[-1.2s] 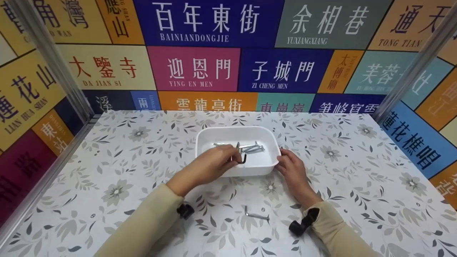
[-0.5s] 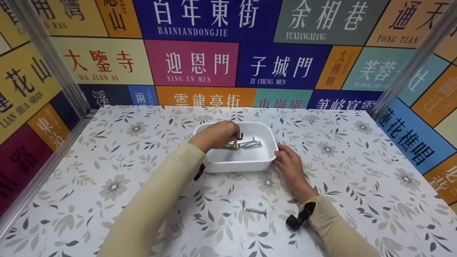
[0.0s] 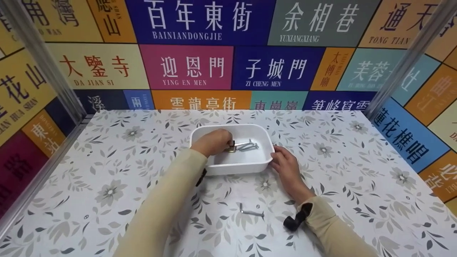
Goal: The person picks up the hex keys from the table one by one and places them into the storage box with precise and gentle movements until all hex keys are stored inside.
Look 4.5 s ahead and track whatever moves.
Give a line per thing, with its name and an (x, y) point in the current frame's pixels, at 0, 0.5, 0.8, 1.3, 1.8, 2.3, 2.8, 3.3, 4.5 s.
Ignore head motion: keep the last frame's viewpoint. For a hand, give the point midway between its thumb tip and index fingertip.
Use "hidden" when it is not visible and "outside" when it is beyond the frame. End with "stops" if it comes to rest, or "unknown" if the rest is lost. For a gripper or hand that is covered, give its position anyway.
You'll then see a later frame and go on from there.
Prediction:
silver hex key: (251, 213) (251, 213) (251, 213) (251, 213) (251, 213) (251, 213) (252, 212) (253, 211) (254, 200)
left hand: (233, 144) (236, 146) (236, 145) (236, 144) (243, 157) (262, 198) (263, 208) (257, 208) (254, 193)

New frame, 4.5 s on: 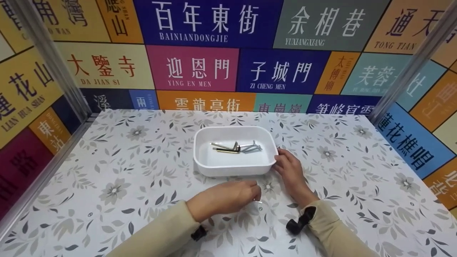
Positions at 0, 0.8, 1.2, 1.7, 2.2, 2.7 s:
left hand: (257, 195) (246, 143) (242, 138) (237, 143) (237, 145) (240, 142)

